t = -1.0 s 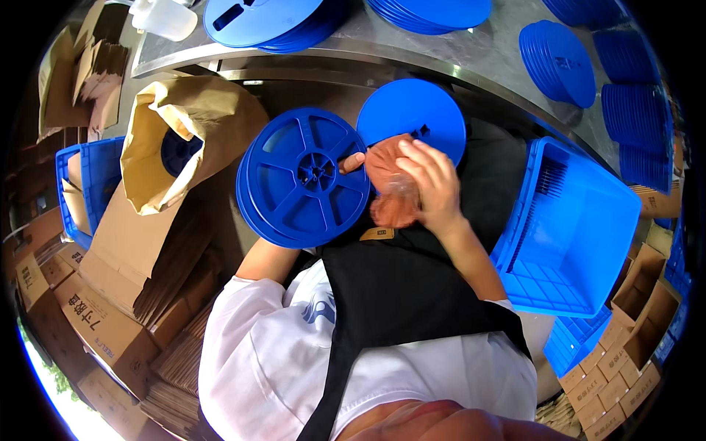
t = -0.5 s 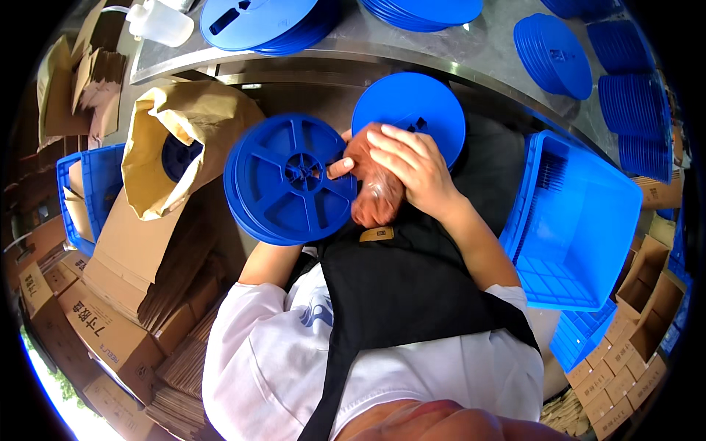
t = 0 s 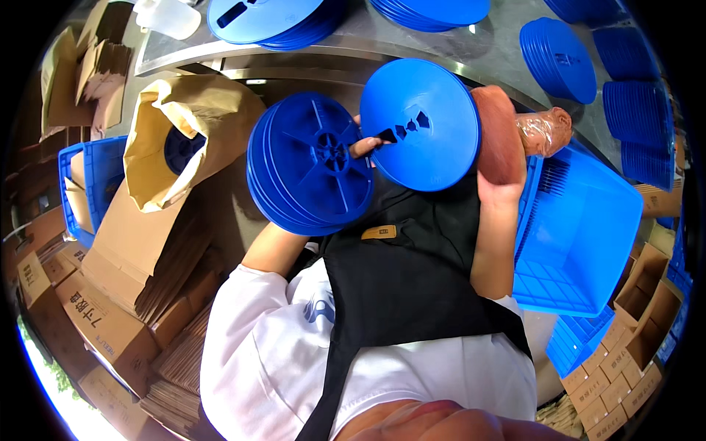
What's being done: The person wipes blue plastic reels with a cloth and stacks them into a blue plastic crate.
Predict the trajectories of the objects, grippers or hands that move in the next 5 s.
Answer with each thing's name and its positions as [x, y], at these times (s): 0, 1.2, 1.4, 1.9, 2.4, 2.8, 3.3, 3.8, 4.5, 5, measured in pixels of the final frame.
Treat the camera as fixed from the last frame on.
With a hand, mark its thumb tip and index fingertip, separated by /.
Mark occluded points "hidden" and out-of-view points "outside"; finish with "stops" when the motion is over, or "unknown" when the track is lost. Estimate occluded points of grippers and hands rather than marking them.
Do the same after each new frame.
orange-brown cloth wiping pad: [512, 135] [395, 179] [454, 115] [442, 152] [502, 121] [372, 145] [451, 143] [465, 141] [468, 137] [560, 102]
small bunch of blue plastic reels: hidden [307, 170] [306, 172] [316, 175] [324, 156] [312, 174] [153, 68] outside outside outside
blue plastic reel: [419, 125] [419, 126] [412, 131] [416, 126] [435, 124] hidden hidden hidden hidden hidden
right hand: [491, 121]/[480, 107] [404, 188]/[407, 165] [438, 126]/[453, 102] [448, 151]/[450, 139] [465, 130]/[449, 108] [365, 160]/[371, 123] [442, 147]/[441, 125] [459, 143]/[459, 121] [459, 140]/[455, 118] [555, 93]/[574, 84]

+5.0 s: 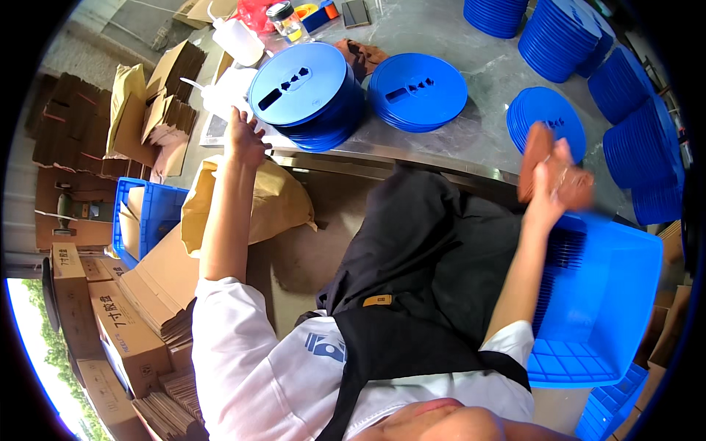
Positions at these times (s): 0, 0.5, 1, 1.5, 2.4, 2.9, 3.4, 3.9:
orange-brown cloth wiping pad: [550, 171] [568, 126] stops
small bunch of blue plastic reels: [299, 86] [312, 86] [327, 87] [293, 131] [592, 319] [557, 309] [550, 297] [550, 285]
stack of blue plastic reels: [320, 120] [313, 122] [322, 124] [314, 135] [573, 326] [544, 331] [540, 320] [540, 306]
left hand: [232, 106]/[247, 113] [244, 99]/[280, 96] unknown
right hand: [538, 164]/[557, 148] [544, 137]/[572, 128] [378, 83]/[370, 84] [361, 118]/[348, 101] [619, 352]/[611, 339] [589, 301]/[572, 313] [578, 283]/[570, 296] [576, 282]/[574, 294]

